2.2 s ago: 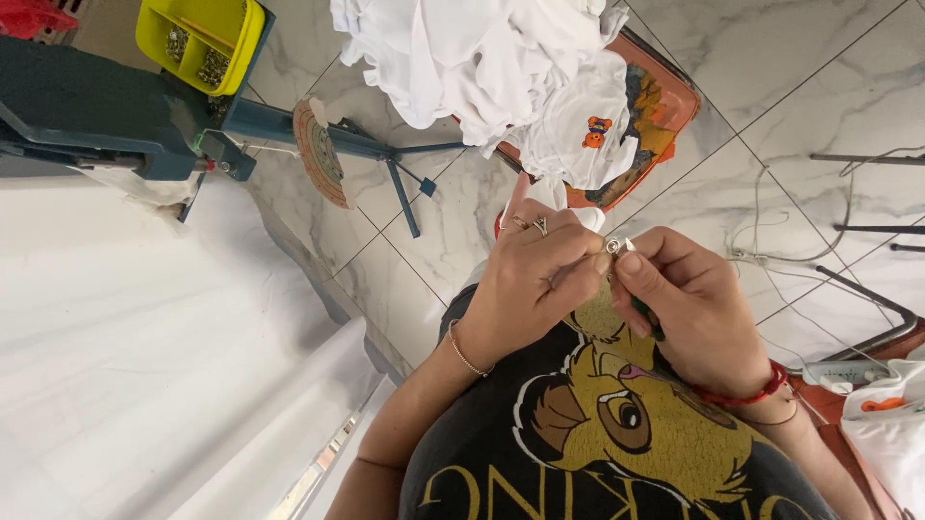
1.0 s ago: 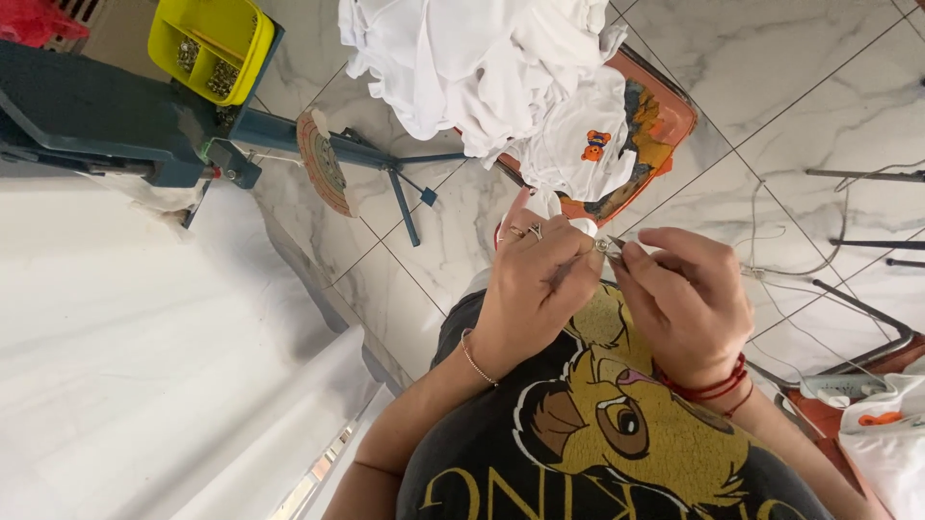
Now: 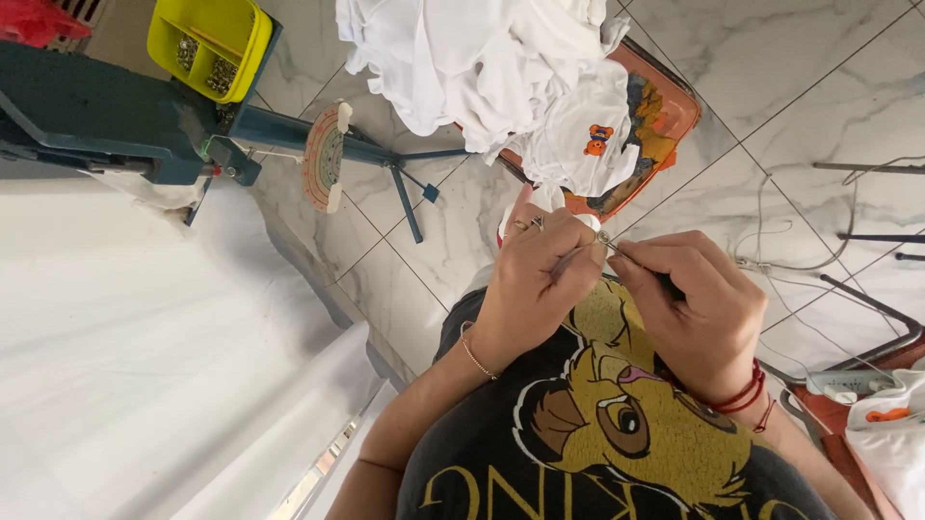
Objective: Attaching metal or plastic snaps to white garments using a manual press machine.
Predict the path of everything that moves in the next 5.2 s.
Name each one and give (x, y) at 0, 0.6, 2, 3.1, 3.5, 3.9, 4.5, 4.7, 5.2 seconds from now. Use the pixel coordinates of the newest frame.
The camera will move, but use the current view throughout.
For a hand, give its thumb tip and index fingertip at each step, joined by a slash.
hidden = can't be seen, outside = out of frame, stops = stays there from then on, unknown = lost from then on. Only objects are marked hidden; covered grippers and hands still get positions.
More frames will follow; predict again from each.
green thread snips: (650, 272) (616, 254) (711, 120) (647, 127) stops
small white garment: (549, 207) (546, 208) (651, 99) (635, 138) (635, 138) (635, 138) (635, 138) (635, 138) hidden
white garment with orange bear patch: (581, 133) (581, 133) (581, 133) (602, 91) (613, 147) (513, 247) (324, 243) (302, 226) (210, 218)
left hand: (599, 246)/(570, 281) (588, 248)/(572, 280) (549, 201)/(540, 208) (609, 125)/(588, 140) (615, 189)/(584, 210) (478, 271)/(473, 244) (275, 271)/(261, 285) (272, 272)/(248, 264) (194, 277)/(185, 281)
right hand: (618, 254)/(624, 256) (625, 259)/(617, 238) (702, 122)/(696, 110) (617, 135)/(626, 129) (651, 150)/(629, 137) (548, 266)/(562, 264) (386, 214)/(400, 224) (347, 179)/(361, 190) (236, 135)/(217, 141)

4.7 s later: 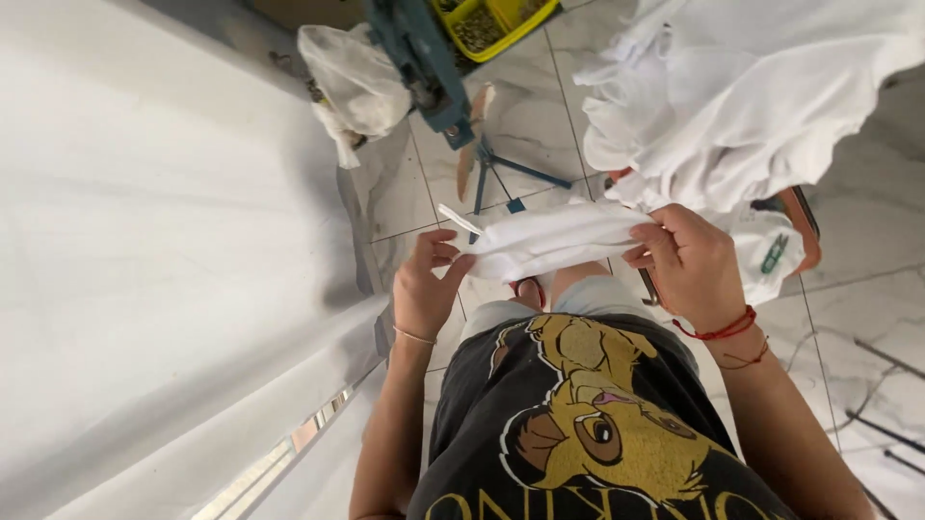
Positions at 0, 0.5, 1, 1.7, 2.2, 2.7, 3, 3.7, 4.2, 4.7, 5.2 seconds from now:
white garment with orange bear patch: (552, 240) (457, 206) (358, 348) (447, 288) (461, 207) (535, 217) (528, 203) (378, 163) (336, 71) (335, 77) (328, 120)
left hand: (471, 260)/(450, 240) (398, 231)/(389, 232) (495, 296)/(480, 301) (542, 258)/(535, 225) (512, 217)/(500, 212) (531, 259)/(515, 247) (530, 264)/(518, 263) (497, 175)/(506, 172) (488, 133)/(489, 135) (479, 159)/(478, 161) (465, 168)/(466, 168)
right hand: (641, 223)/(641, 238) (583, 136)/(565, 134) (590, 286)/(571, 283) (545, 210)/(551, 236) (545, 242)/(563, 190) (651, 206)/(628, 193) (639, 182)/(642, 168) (519, 172)/(513, 144) (510, 75)/(509, 65) outside outside

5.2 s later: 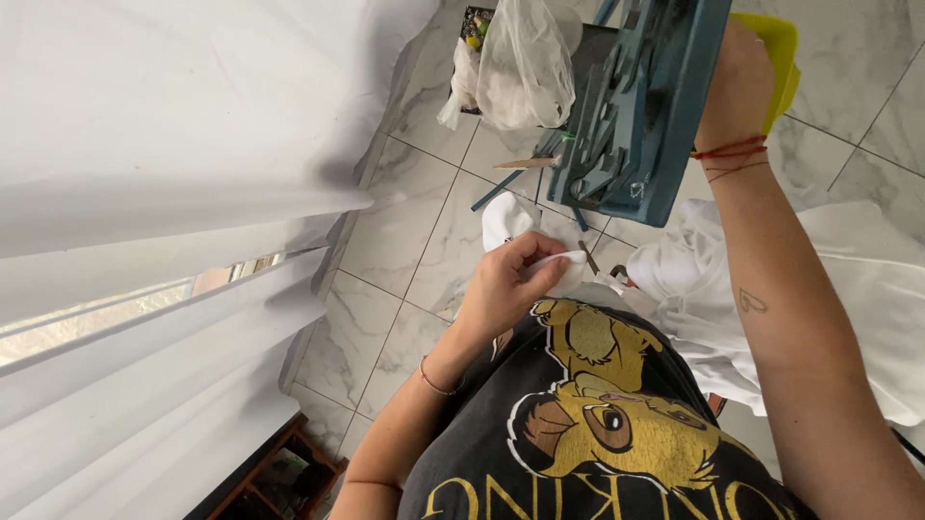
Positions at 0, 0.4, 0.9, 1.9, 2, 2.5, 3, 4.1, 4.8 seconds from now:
white garment with orange bear patch: (520, 231) (511, 242) (513, 242) (510, 246) (510, 247) (505, 239) (498, 245) (512, 251) (535, 251)
left hand: (564, 265)/(561, 259) (555, 270)/(554, 262) (557, 274)/(558, 267) (555, 272)/(554, 273) (556, 272)/(555, 273) (551, 266)/(550, 254) (546, 264)/(545, 252) (544, 263)/(548, 250) (552, 294)/(543, 279)
right hand: (679, 40)/(689, 65) (604, 176)/(600, 174) (624, 189)/(619, 189) (702, 106)/(708, 104) (697, 101)/(710, 100) (593, 160)/(598, 164) (586, 181)/(588, 193) (567, 243)/(561, 239) (557, 267)/(555, 262)

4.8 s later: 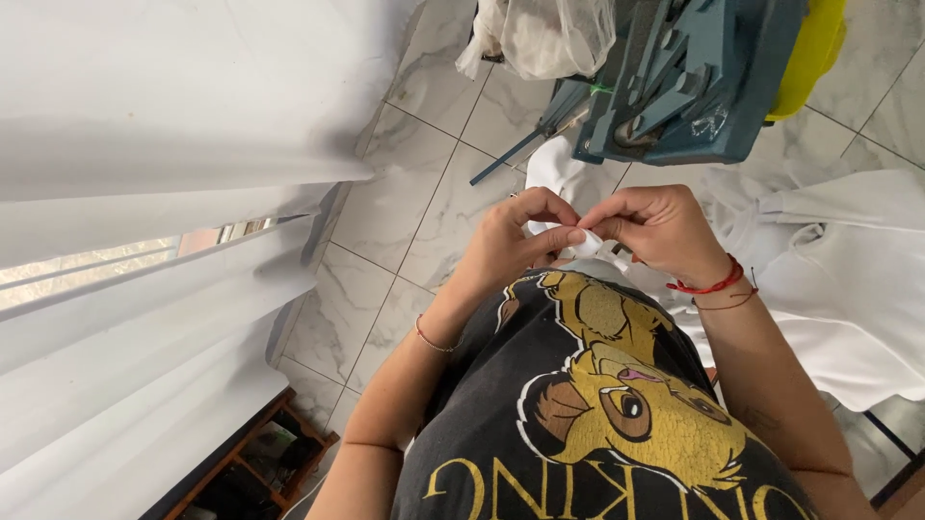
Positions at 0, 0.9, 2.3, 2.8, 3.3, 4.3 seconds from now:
white garment with orange bear patch: (567, 202) (570, 188) (562, 159) (541, 136) (588, 176) (544, 197)
left hand: (587, 246)/(576, 231) (595, 239)/(584, 219) (582, 148)/(579, 155) (583, 145)/(575, 162) (577, 152)/(576, 156) (617, 208)/(611, 211)
right hand: (588, 221)/(585, 216) (596, 226)/(602, 218) (617, 132)/(633, 134) (621, 124)/(627, 125) (621, 153)/(635, 161) (737, 2)/(741, 24)

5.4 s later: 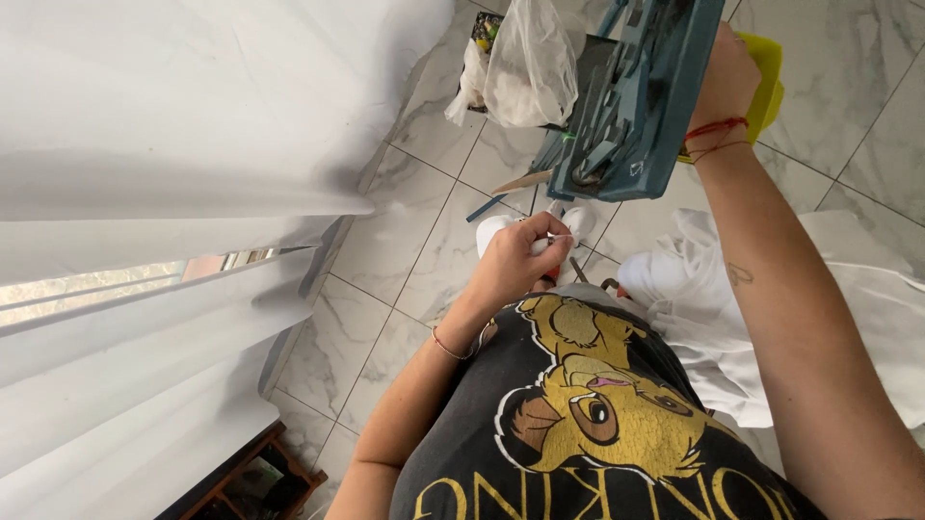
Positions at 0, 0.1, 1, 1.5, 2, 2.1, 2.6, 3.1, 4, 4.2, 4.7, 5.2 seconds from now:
white garment with orange bear patch: (513, 231) (507, 229) (497, 239) (508, 228) (520, 222) (518, 223) (517, 220) (511, 226) (495, 242) (486, 239) (498, 228) (520, 233)
left hand: (568, 251)/(570, 247) (563, 250)/(566, 245) (551, 241)/(553, 238) (563, 238)/(563, 231) (564, 228)/(560, 238) (563, 227)/(559, 236) (563, 231)/(565, 238) (560, 232)/(560, 241) (549, 243)/(549, 243) (545, 238)/(549, 239) (542, 227)/(548, 226) (546, 228)/(551, 229)
right hand: (683, 31)/(683, 40) (690, 30)/(687, 37) (623, 166)/(613, 144) (581, 193)/(578, 177) (668, 121)/(677, 123) (695, 127)/(701, 128) (721, 115)/(714, 117) (710, 114)/(714, 119) (652, 152)/(665, 142) (568, 193)/(594, 167) (555, 193)/(587, 164) (577, 214)/(568, 208)

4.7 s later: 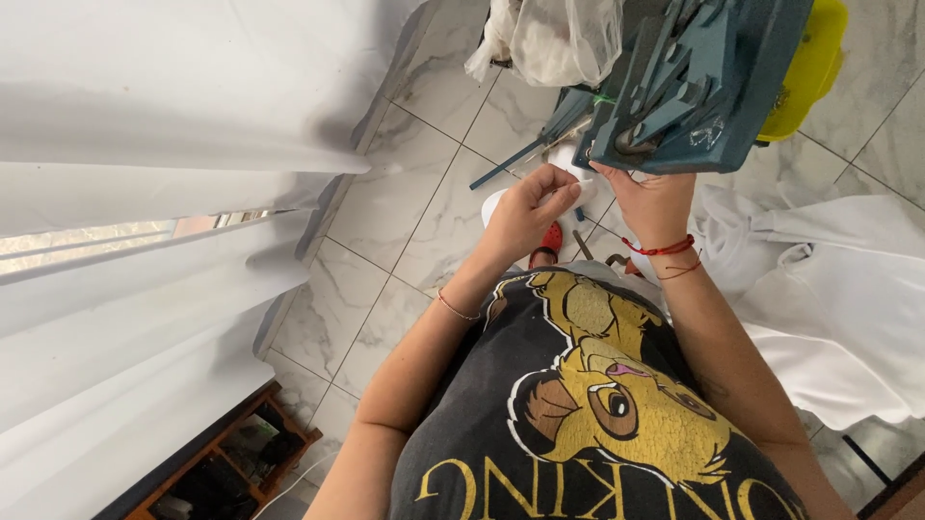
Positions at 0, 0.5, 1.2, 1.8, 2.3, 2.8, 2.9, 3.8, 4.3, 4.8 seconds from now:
white garment with orange bear patch: (520, 195) (545, 202) (571, 168) (549, 148) (580, 175) (577, 205) (591, 203) (648, 254) (581, 246) (539, 216)
left hand: (570, 196)/(575, 196) (576, 197)/(579, 199) (577, 152)/(576, 154) (576, 156)/(573, 163) (576, 151)/(573, 156) (592, 193)/(602, 197) (570, 185)/(578, 186) (622, 272)/(640, 246) (562, 271)/(570, 250) (547, 225)/(529, 210)
right hand: (583, 159)/(621, 128) (608, 183)/(598, 177) (605, 132)/(610, 134) (600, 134)/(603, 146) (606, 146)/(618, 124) (610, 202)/(621, 189) (653, 197)/(653, 184) (759, 116)/(755, 115) (699, 60)/(712, 82) (646, 137)/(651, 148)

